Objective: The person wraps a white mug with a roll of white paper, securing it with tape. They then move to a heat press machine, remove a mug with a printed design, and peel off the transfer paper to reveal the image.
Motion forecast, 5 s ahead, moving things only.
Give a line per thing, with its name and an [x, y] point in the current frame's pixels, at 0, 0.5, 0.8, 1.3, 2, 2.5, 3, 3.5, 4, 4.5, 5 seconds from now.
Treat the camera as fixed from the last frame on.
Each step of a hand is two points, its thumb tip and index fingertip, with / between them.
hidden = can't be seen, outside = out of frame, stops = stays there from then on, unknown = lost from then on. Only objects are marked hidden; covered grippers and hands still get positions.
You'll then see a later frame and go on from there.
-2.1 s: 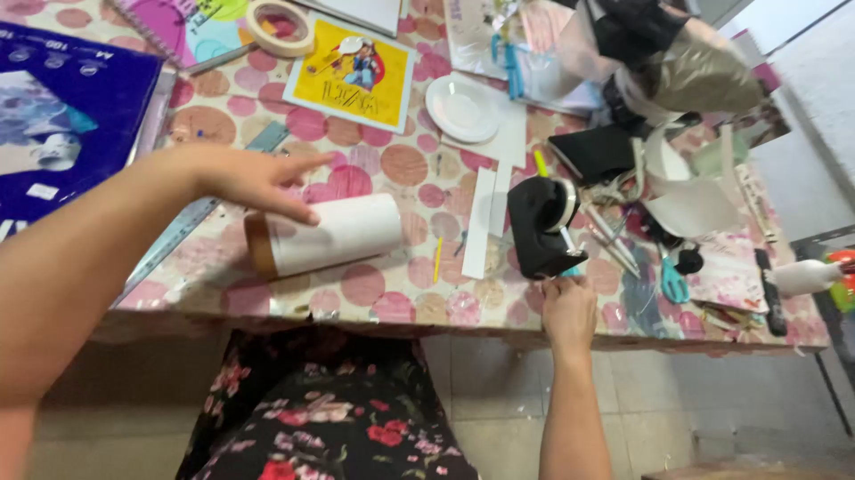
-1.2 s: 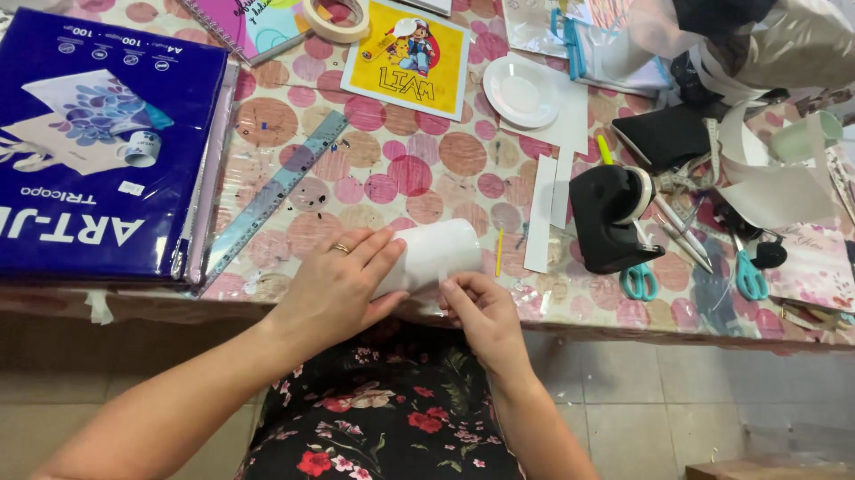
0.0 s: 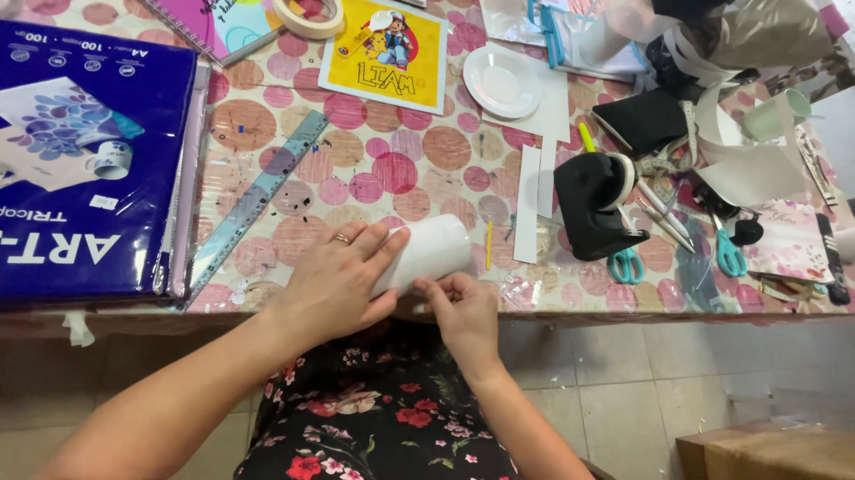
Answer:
white paper-wrapped tumbler with wooden lid: [403, 257] [405, 214] [405, 214] [405, 214] [405, 214] [405, 214] [396, 250] [388, 249] [388, 245] stops
strip of translucent tape: [413, 281] [507, 263] [559, 253] [639, 237] [635, 265] [559, 269] [453, 273] [417, 269] [412, 270] [415, 268] [383, 279]
left hand: [396, 295]/[406, 235] [530, 266]/[555, 200] [601, 213]/[654, 165] [583, 205]/[638, 207] [594, 205]/[644, 209] [344, 146]/[331, 121] [365, 295]/[356, 229] [387, 300]/[368, 249] [382, 294]/[362, 250] [381, 292]/[363, 248] [384, 302]/[354, 241]
right hand: [417, 280]/[425, 293] [661, 234]/[668, 234] [633, 214]/[626, 218] [651, 259]/[640, 264] [611, 277]/[617, 283] [588, 299]/[594, 274] [462, 283]/[463, 293] [423, 275]/[422, 280] [418, 276]/[417, 281] [422, 276]/[421, 283] [401, 291]/[438, 237]

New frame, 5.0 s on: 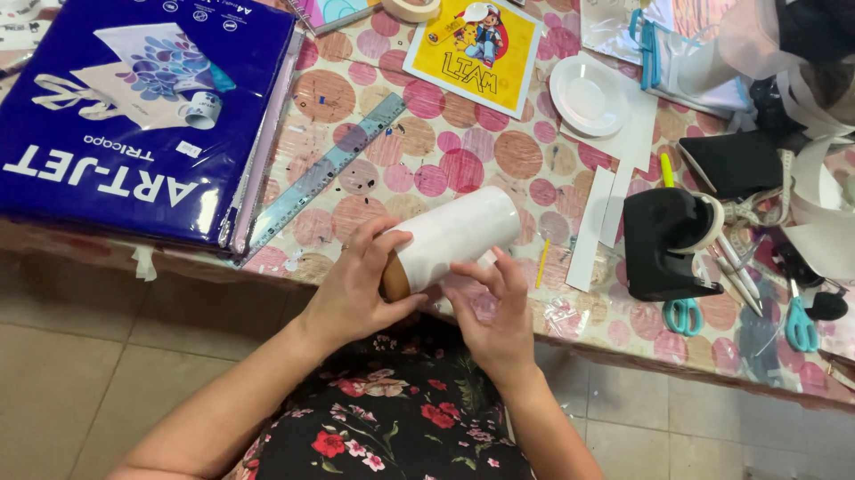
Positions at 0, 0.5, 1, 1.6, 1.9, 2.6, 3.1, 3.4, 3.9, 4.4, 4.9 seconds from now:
white paper-wrapped tumbler with wooden lid: [449, 241] [446, 232] [435, 230] [431, 226] [434, 232] [431, 233] [430, 231] [431, 232] [427, 239] [428, 239] [437, 230]
strip of translucent tape: [432, 277] [393, 284] [346, 292] [362, 288] [390, 244] [379, 243] [360, 241] [359, 241] [355, 228] [421, 147] [408, 226]
left hand: [427, 300]/[410, 233] [424, 291]/[401, 232] [414, 277]/[395, 228] [420, 290]/[395, 228] [420, 290]/[394, 232] [422, 283]/[391, 231] [419, 262]/[390, 235] [419, 256]/[394, 238] [417, 253]/[387, 232] [420, 260]/[400, 215] [414, 261]/[407, 238]
right hand: [446, 292]/[497, 246] [418, 273]/[439, 227] [396, 273]/[366, 266] [383, 277]/[381, 271] [408, 252]/[407, 233] [399, 239]/[395, 221] [392, 237]/[377, 220] [398, 243]/[379, 218] [407, 220]/[373, 209] [422, 193]/[422, 159] [429, 259]/[420, 220]

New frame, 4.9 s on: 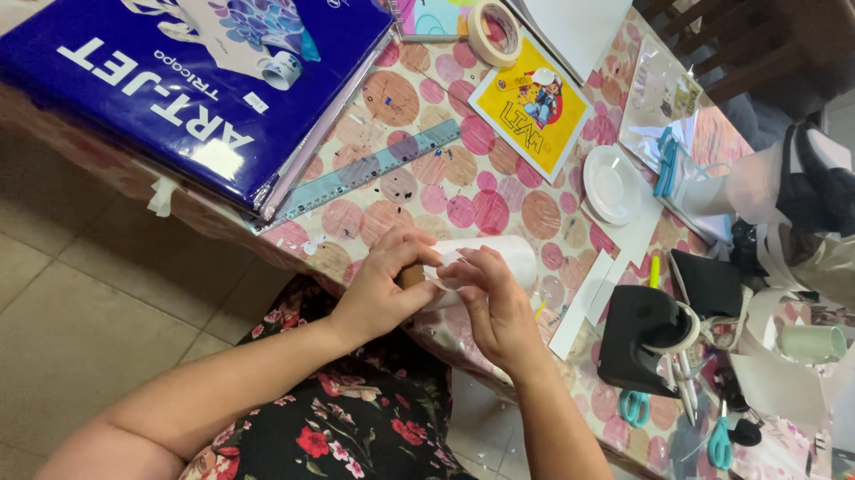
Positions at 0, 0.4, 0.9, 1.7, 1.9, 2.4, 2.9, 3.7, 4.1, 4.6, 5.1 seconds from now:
white paper-wrapped tumbler with wooden lid: [472, 265] [469, 272] [466, 273] [465, 274] [463, 273] [463, 275] [461, 279] [462, 275] [472, 272] [473, 272] [477, 289]
strip of translucent tape: [452, 255] [499, 263] [512, 254] [494, 248] [493, 246] [486, 240] [486, 225] [538, 214] [468, 292] [483, 295] [442, 320]
left hand: [440, 287]/[442, 263] [442, 289]/[441, 265] [445, 295]/[442, 275] [448, 304]/[442, 286] [448, 303]/[441, 286] [448, 304]/[442, 283] [442, 309]/[441, 298] [427, 330]/[434, 254] [440, 329]/[440, 263] [437, 322]/[442, 253] [436, 344]/[438, 272]
right hand: [463, 292]/[463, 252] [492, 281]/[513, 261] [486, 295]/[519, 257] [448, 292]/[501, 250] [448, 290]/[502, 247] [447, 286]/[492, 249] [461, 283]/[496, 235] [532, 252]/[533, 227] [476, 310]/[472, 306] [485, 310]/[482, 303] [449, 320]/[443, 323]

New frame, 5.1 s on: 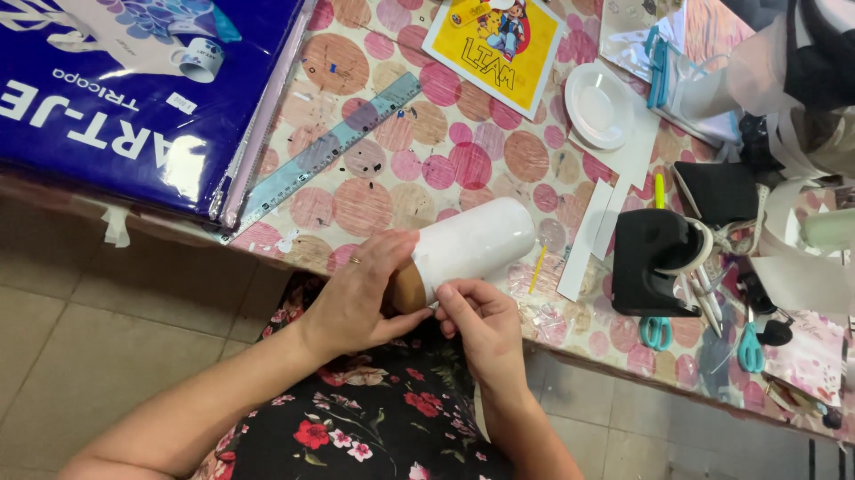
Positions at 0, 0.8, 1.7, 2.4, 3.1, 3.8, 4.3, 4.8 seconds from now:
white paper-wrapped tumbler with wooden lid: [464, 251] [461, 250] [475, 257] [485, 217] [485, 217] [485, 217] [448, 191] [468, 234]
strip of translucent tape: hidden hidden hidden [686, 281] [688, 303] [686, 337] [562, 293] [480, 254]
left hand: [434, 315]/[418, 243] [435, 307]/[441, 271] [437, 312]/[434, 247] [712, 268]/[724, 240] [719, 258]/[715, 230] [745, 220]/[753, 173] [410, 198]/[390, 136] [435, 290]/[441, 227]
right hand: [445, 288]/[441, 291] [441, 291]/[439, 295] [453, 311]/[467, 316] [691, 283]/[675, 287] [687, 325]/[669, 325] [689, 359]/[686, 343] [569, 302]/[568, 296] [490, 257]/[482, 262]

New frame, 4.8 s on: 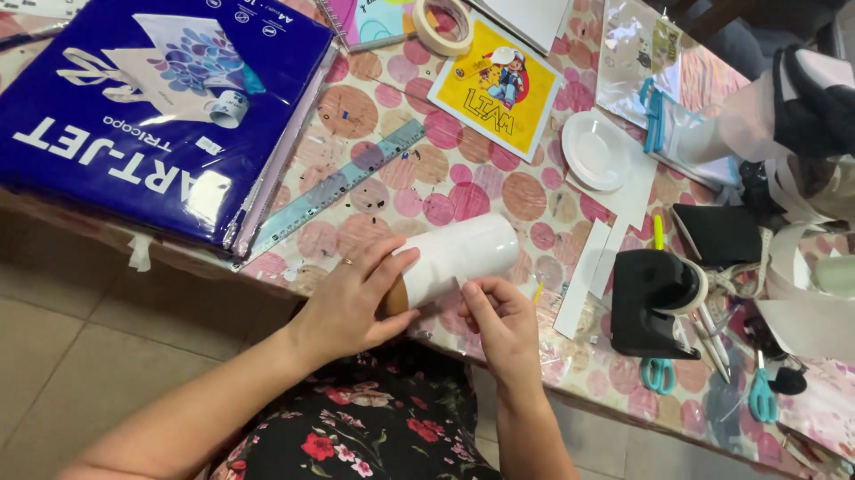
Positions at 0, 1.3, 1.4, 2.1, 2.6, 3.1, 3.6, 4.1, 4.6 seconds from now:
white paper-wrapped tumbler with wooden lid: [448, 261] [457, 280] [457, 280] [460, 276] [454, 278] [447, 258] stops
strip of translucent tape: [461, 281] [439, 308] [439, 308] [432, 303] hidden hidden hidden hidden hidden
strip of translucent tape: hidden hidden hidden hidden hidden hidden [673, 327] [678, 342] [657, 369]
left hand: [414, 315]/[419, 253] [424, 334]/[427, 307] [425, 335]/[427, 308] [419, 334]/[436, 308] [418, 331]/[422, 278] [409, 306]/[460, 238] [704, 309]/[705, 285] [687, 323]/[696, 299] [674, 326]/[690, 304]
right hand: [469, 285]/[463, 290] [446, 310]/[442, 316] [446, 311]/[442, 317] [438, 306]/[445, 324] [477, 335]/[485, 346] [717, 374]/[712, 367] [675, 338]/[670, 335] [685, 363]/[672, 363] [639, 371]/[641, 374]

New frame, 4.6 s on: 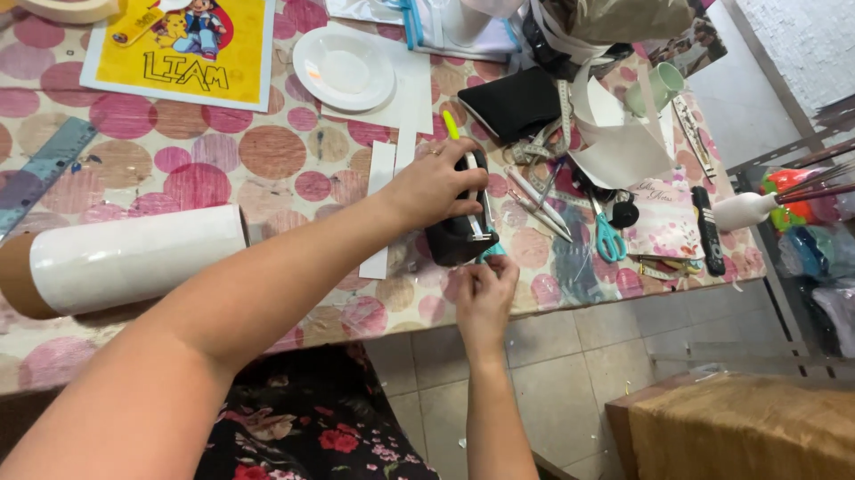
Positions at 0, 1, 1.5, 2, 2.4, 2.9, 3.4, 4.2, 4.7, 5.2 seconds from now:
white paper-wrapped tumbler with wooden lid: [126, 260] [153, 258] [134, 262] [142, 241] [141, 236] [137, 233] [115, 247] [104, 243] [109, 242] [121, 241]
strip of translucent tape: [478, 260] [331, 269] [288, 258] [243, 229] [221, 232] [220, 225] [215, 206] [201, 193] [198, 186] [211, 182]
left hand: [481, 210]/[485, 182] [197, 305]/[183, 217] [155, 275]/[170, 198] [195, 262]/[179, 184] [197, 247]/[178, 179] [197, 245]/[177, 177] [68, 159]/[92, 124] [87, 306]/[59, 216] [99, 297]/[73, 215] [138, 272]/[112, 201]
right hand: [463, 270]/[468, 272] [339, 272]/[340, 267] [300, 263]/[304, 258] [252, 224]/[252, 225] [201, 239]/[251, 203] [203, 236]/[241, 199] [198, 227]/[225, 185] [180, 230]/[217, 169] [185, 229]/[208, 168] [193, 213]/[228, 160]

